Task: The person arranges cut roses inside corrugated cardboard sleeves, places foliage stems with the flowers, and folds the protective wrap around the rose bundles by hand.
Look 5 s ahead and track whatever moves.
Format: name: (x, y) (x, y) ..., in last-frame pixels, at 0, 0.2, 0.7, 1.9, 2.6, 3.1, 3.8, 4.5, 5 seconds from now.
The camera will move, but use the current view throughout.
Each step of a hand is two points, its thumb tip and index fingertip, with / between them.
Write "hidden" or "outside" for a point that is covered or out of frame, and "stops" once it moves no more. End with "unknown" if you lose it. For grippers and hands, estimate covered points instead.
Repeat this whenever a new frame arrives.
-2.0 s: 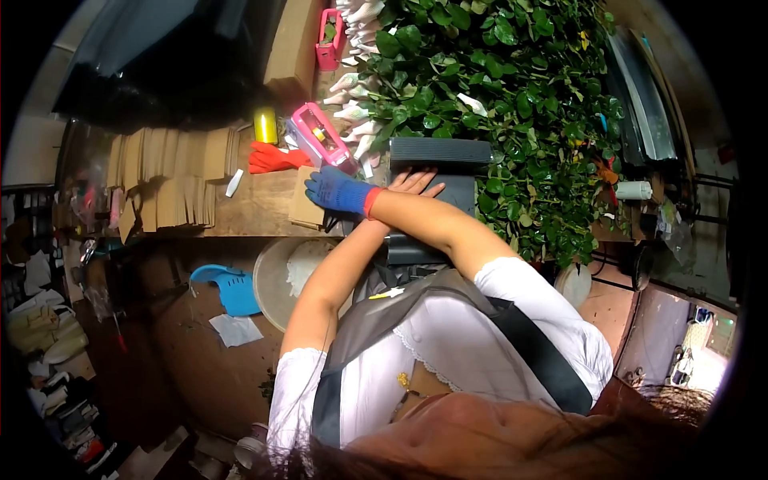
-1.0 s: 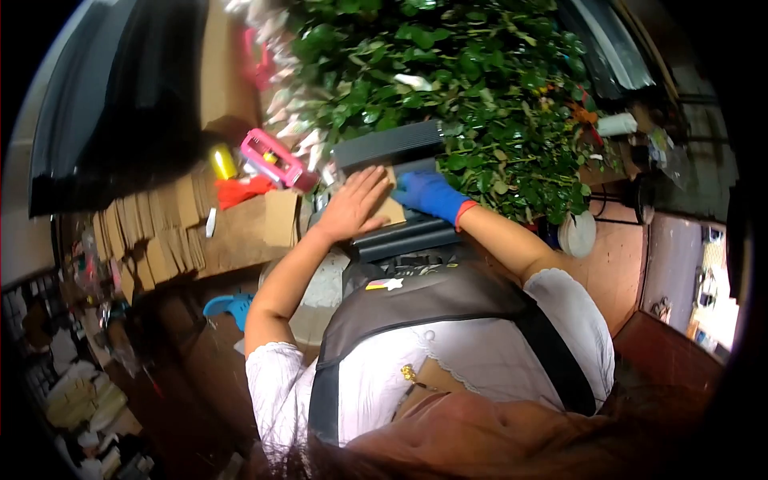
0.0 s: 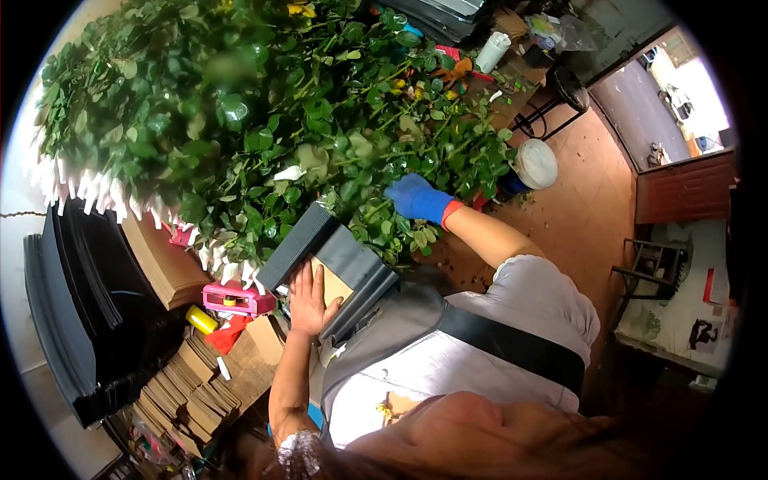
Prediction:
black corrugated wrap sheet: (338, 262) (339, 262) (340, 261) (326, 256) (336, 268) (341, 280) (328, 260) (321, 258) (320, 258)
brown cardboard square: (330, 284) (332, 284) (328, 282) (311, 279) (306, 274) stops
leafy rose stem: (366, 162) (372, 160) (372, 139) (386, 230) (381, 232) (391, 241) (391, 250) (378, 244) (372, 245)
leafy rose stem: hidden hidden hidden (296, 139) (296, 171) (358, 203) (387, 233) (375, 227) (371, 228)
leafy rose stem: hidden hidden hidden hidden hidden hidden hidden (322, 166) (259, 128)
left hand: (341, 298)/(318, 266) (337, 298)/(317, 268) (333, 295)/(319, 271) (333, 299)/(322, 282) (323, 294)/(317, 279) (322, 299)/(318, 284) (337, 308)/(324, 290) stops
right hand: (398, 203)/(394, 198) (395, 178)/(386, 168) (393, 124)/(388, 123) (302, 135)/(298, 129) (352, 99)/(316, 98) (407, 165)/(396, 159) (385, 173)/(369, 158) (339, 172)/(329, 164) (299, 94)/(266, 108)

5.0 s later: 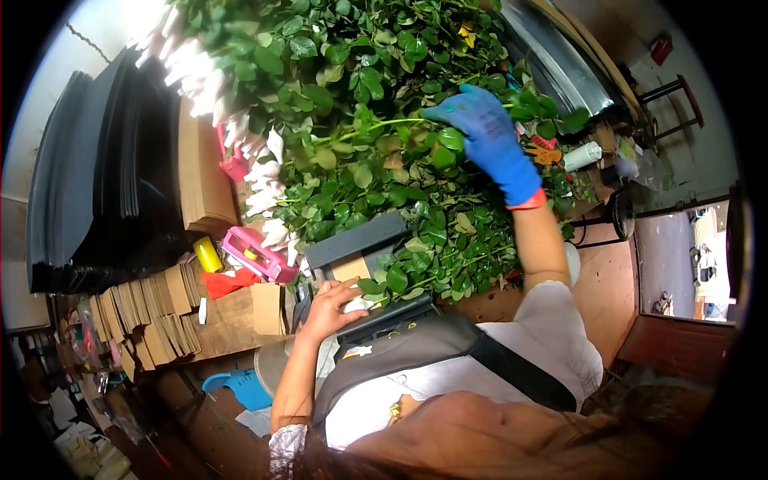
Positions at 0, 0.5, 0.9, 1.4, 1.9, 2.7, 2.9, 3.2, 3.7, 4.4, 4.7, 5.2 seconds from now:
black corrugated wrap sheet: (372, 262) (373, 260) (374, 259) (376, 268) (367, 259) (376, 256) (370, 258) (372, 257) (370, 251) (368, 253) (369, 249) (375, 288)
leafy rose stem: hidden hidden (378, 169) (407, 166) (452, 252) (448, 254) (443, 255) (444, 258) hidden hidden hidden hidden
leafy rose stem: hidden hidden hidden hidden hidden (407, 170) (387, 175) (373, 177) (424, 241) (429, 262) (429, 264) hidden
leafy rose stem: hidden hidden hidden hidden hidden hidden hidden hidden hidden (368, 160) (363, 154) (415, 232)

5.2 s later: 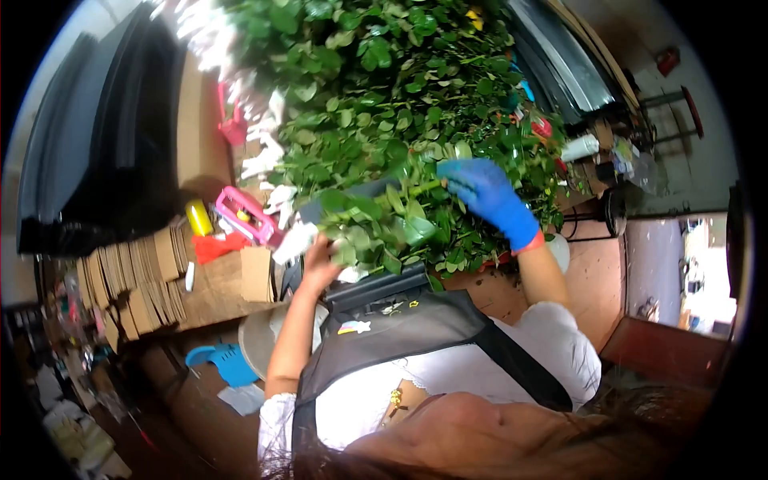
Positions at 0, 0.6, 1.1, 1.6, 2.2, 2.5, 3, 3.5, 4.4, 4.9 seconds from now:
white foam bud nets: hidden (318, 249) (290, 267) (292, 259) (284, 272) (302, 267) (281, 282) (273, 288) (258, 338) (258, 338)
left hand: (344, 253)/(336, 230) (345, 247)/(333, 225) (320, 244)/(319, 252) (324, 233)/(327, 235) (312, 253)/(306, 258) (328, 248)/(322, 251) (306, 265)/(300, 273) (295, 269)/(293, 276) (282, 326)/(271, 321) (351, 279)/(320, 240)
right hand: (449, 185)/(442, 169) (359, 228)/(369, 219) (359, 223)/(372, 219) (360, 227)/(369, 216) (360, 236)/(368, 219) (361, 237)/(368, 220) (364, 250)/(370, 236) (367, 261)/(371, 249) (371, 261)/(375, 259) (366, 267)/(371, 262)

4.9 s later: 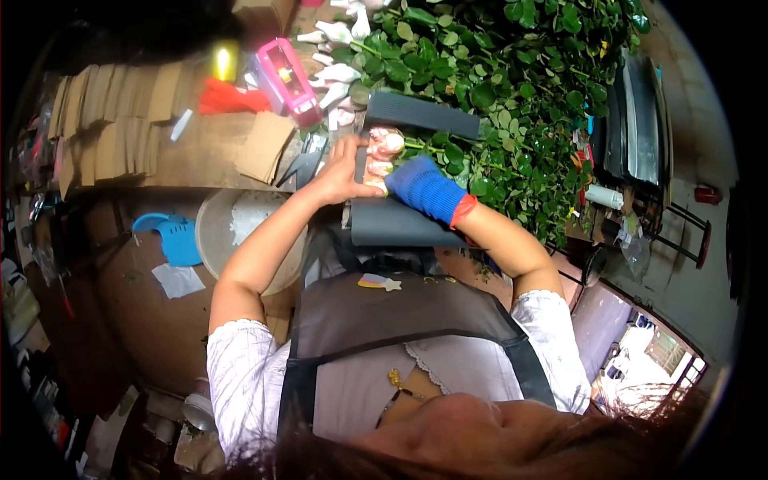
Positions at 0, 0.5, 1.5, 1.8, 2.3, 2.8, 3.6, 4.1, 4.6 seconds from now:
left hand: (379, 195)/(364, 139) (377, 194)/(371, 138) (382, 177)/(374, 144) (383, 178)/(377, 142) (386, 166)/(381, 153) (385, 165)/(373, 135) (387, 153)/(376, 138) stops
right hand: (398, 190)/(403, 186) (400, 208)/(395, 194) (399, 174)/(406, 165) (397, 168)/(403, 161) (401, 162)/(409, 148) (400, 152)/(405, 142) (410, 144)/(414, 141) (392, 148)/(395, 140) (400, 157)/(400, 145)

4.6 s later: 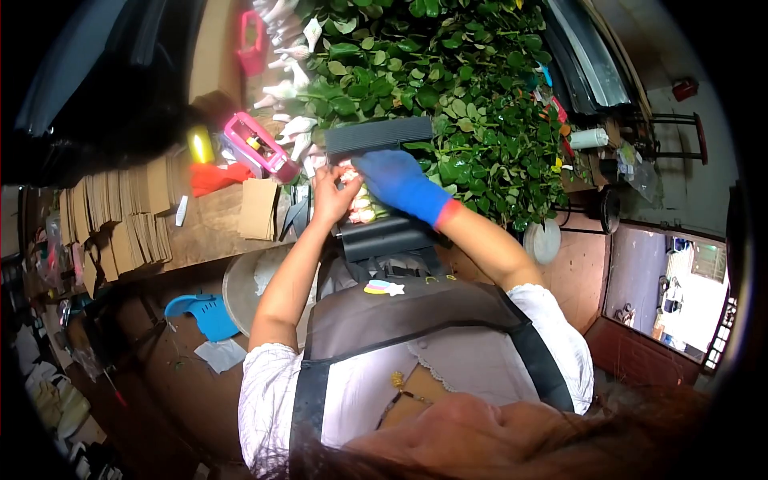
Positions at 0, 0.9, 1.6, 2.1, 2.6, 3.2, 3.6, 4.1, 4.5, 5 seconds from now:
black corrugated wrap sheet: (384, 216) (394, 224) (383, 180) (384, 171) (389, 166) (386, 187) (392, 174) (391, 178) (397, 175) (401, 194)
brown cardboard square: (258, 209) (258, 209) (258, 209) (258, 209) (256, 218) (326, 176) (366, 189) (369, 185) (374, 183) (377, 197)
leafy rose stem: hidden hidden hidden hidden hidden hidden hidden (410, 90) (421, 47) (451, 119)
left hand: (360, 181)/(348, 174) (361, 181)/(349, 171) (326, 180)/(322, 184) (377, 202)/(379, 161) (376, 195)/(381, 162) (383, 203)/(380, 172) (347, 195)/(350, 172) (364, 203)/(368, 192) (371, 202)/(374, 188) (370, 209)/(367, 182)
right hand: (369, 179)/(366, 168) (442, 241)/(449, 245) (391, 195)/(394, 174) (380, 209)/(383, 196) (259, 213)/(253, 211) (346, 175)/(340, 161) (383, 189)/(394, 191) (407, 100)/(406, 93) (426, 54)/(430, 45) (445, 131)/(438, 114)

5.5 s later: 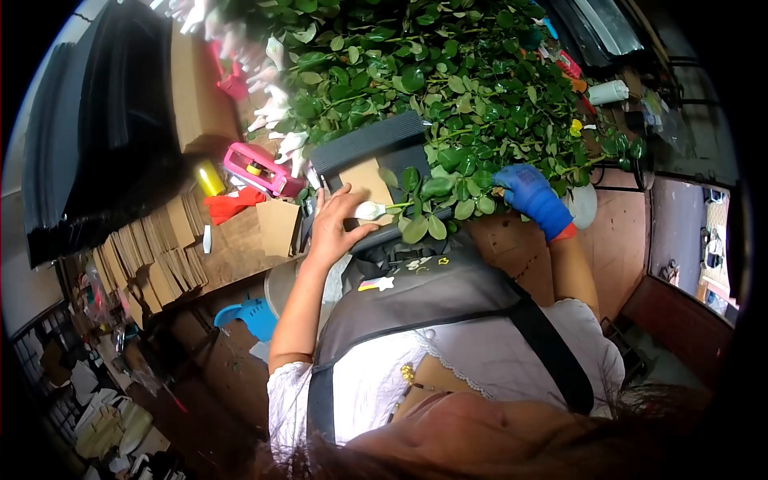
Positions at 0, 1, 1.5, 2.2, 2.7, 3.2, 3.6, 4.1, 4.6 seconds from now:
leafy rose stem: hidden hidden (411, 94) (407, 40) (455, 167) (464, 175) (457, 181) (457, 175) (458, 173)
leafy rose stem: hidden hidden hidden hidden hidden hidden hidden (398, 46) (421, 56)
left hand: (374, 227)/(362, 192) (378, 230)/(371, 211) (380, 230)/(384, 213) (378, 230)/(382, 212) (372, 226)/(360, 188) (364, 224)/(352, 189) (375, 231)/(366, 201) (376, 229)/(368, 202) (370, 212)/(366, 203)
right hand: (497, 192)/(494, 183) (500, 186)/(494, 169) (422, 106)/(420, 101) (447, 63)/(445, 55) (496, 148)/(480, 141) (492, 170)/(484, 162) (489, 181)/(481, 173) (402, 43)/(398, 36) (448, 63)/(443, 48)

